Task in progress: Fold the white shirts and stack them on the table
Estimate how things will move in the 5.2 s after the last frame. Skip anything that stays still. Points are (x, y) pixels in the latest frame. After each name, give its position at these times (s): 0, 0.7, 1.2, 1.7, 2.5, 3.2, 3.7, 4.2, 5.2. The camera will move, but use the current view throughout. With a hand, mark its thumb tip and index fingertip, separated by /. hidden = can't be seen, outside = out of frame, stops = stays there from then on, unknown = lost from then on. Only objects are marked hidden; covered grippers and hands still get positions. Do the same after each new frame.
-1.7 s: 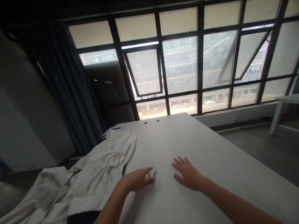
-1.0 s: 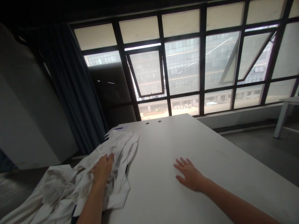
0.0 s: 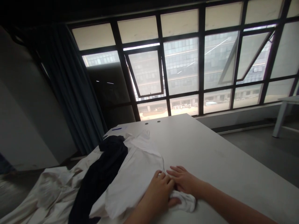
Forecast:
white shirt: (138, 174) (158, 179) (168, 176) (165, 175) (185, 181) (187, 186) (194, 186) (192, 186) (181, 189)
left hand: (180, 204)/(176, 184) (173, 193)/(168, 173) outside/(199, 209) (157, 172)/(158, 171) (183, 216)/(185, 201) (166, 179)/(163, 174) (168, 187)/(166, 179) (167, 194)/(171, 188) (146, 164)/(147, 168)
right hand: (176, 186)/(167, 177) (177, 171)/(174, 170) (187, 159)/(184, 154) unknown

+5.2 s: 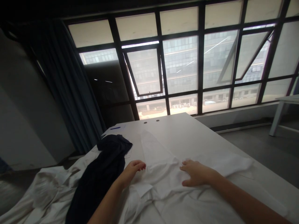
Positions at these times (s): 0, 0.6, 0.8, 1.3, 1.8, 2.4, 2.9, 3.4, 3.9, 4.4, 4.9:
white shirt: (180, 189) (183, 193) (182, 195) (176, 188) (181, 184) (161, 167) (167, 160) (164, 158) (165, 158) (167, 156) (165, 159)
left hand: (145, 163)/(145, 167) (157, 202)/(160, 178) (155, 201)/(158, 175) (142, 163)/(143, 159) (168, 188)/(167, 170) (142, 164)/(141, 159) (159, 182)/(157, 167) (150, 167)/(149, 162) (154, 171)/(156, 170) (156, 172)/(158, 164) (152, 169)/(152, 160)
right hand: (184, 186)/(180, 170) (178, 187)/(183, 183) (174, 193)/(173, 181) (170, 177)/(170, 162) (178, 168)/(177, 165) (175, 176)/(175, 163) (194, 153)/(196, 147) (169, 214)/(163, 192) (169, 183)/(168, 185) (181, 154)/(181, 155) (185, 165)/(184, 160)

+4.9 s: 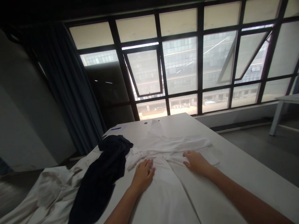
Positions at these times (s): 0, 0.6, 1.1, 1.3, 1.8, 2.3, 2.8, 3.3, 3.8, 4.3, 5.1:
white shirt: (166, 159) (161, 158) (171, 165) (174, 170) (172, 168) (173, 166) (174, 166) (170, 163) (170, 163) (171, 163) (171, 168)
left hand: (153, 168)/(153, 160) (145, 159)/(145, 159) (146, 168)/(143, 171) (156, 179)/(154, 168) (152, 170)/(150, 162) (152, 169)/(151, 162) (152, 169)/(150, 161) (149, 166)/(145, 158) (151, 166)/(150, 163) (161, 193)/(159, 167) (161, 197)/(162, 173)
right hand: (185, 164)/(184, 159) (200, 145)/(196, 143) (204, 154)/(204, 155) (195, 159)/(197, 158) (188, 159)/(187, 151) (171, 202)/(169, 196) (172, 221)/(174, 216) (170, 191)/(165, 177) (172, 207)/(174, 207) (182, 163)/(181, 161) (192, 160)/(192, 151)

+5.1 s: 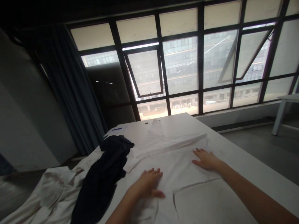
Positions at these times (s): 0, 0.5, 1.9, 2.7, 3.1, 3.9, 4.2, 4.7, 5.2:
white shirt: (173, 168) (178, 174) (176, 180) (175, 177) stops
left hand: (163, 198)/(163, 173) (157, 182)/(156, 166) (161, 191)/(157, 178) (157, 168)/(152, 157) (154, 157)/(151, 151) (163, 163)/(159, 154) (162, 162)/(160, 155) stops
right hand: (194, 161)/(193, 151) (199, 160)/(204, 161) (191, 175)/(190, 166) (185, 153)/(187, 145) (192, 147)/(193, 141) (197, 151)/(196, 151) (188, 157)/(187, 157) (188, 155)/(187, 156) (192, 157)/(189, 156)

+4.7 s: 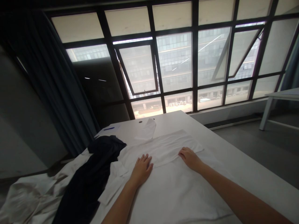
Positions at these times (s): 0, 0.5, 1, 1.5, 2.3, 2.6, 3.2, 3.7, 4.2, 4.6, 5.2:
white shirt: (168, 176) (168, 177) (169, 177) (171, 175) (170, 176) (169, 175) (170, 170) (169, 168) (168, 170) (168, 173) (167, 176)
right hand: (181, 154)/(179, 156) (184, 156)/(181, 155) (185, 155)/(183, 156) (200, 145)/(202, 147) (199, 147)/(202, 145) (184, 158)/(184, 151) (186, 154)/(185, 146) (178, 163)/(174, 156) (185, 167)/(184, 155) (205, 172)/(201, 159) (195, 181)/(188, 166)

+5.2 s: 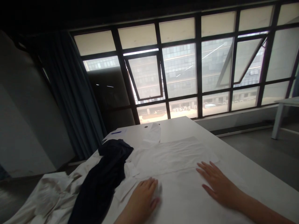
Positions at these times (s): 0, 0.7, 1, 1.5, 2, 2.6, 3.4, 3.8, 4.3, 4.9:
white shirt: (175, 179) (180, 180) (186, 180) (185, 178) (190, 178) (192, 181) stops
left hand: (157, 200)/(160, 182) (182, 194)/(177, 174) (172, 207)/(170, 179) (147, 168)/(146, 162) (149, 174)/(151, 170) (152, 169)/(152, 166) (147, 164)/(150, 163) (151, 167)/(150, 167) (142, 168)/(141, 167) (143, 165)/(139, 166)
right hand: (203, 186)/(196, 171) (185, 175)/(184, 163) (200, 177)/(197, 163) (187, 154)/(188, 156) (155, 166)/(156, 165) (158, 160)/(156, 161) (157, 167)/(151, 165) (156, 163)/(154, 161) (158, 168)/(156, 168) (160, 159)/(160, 158)

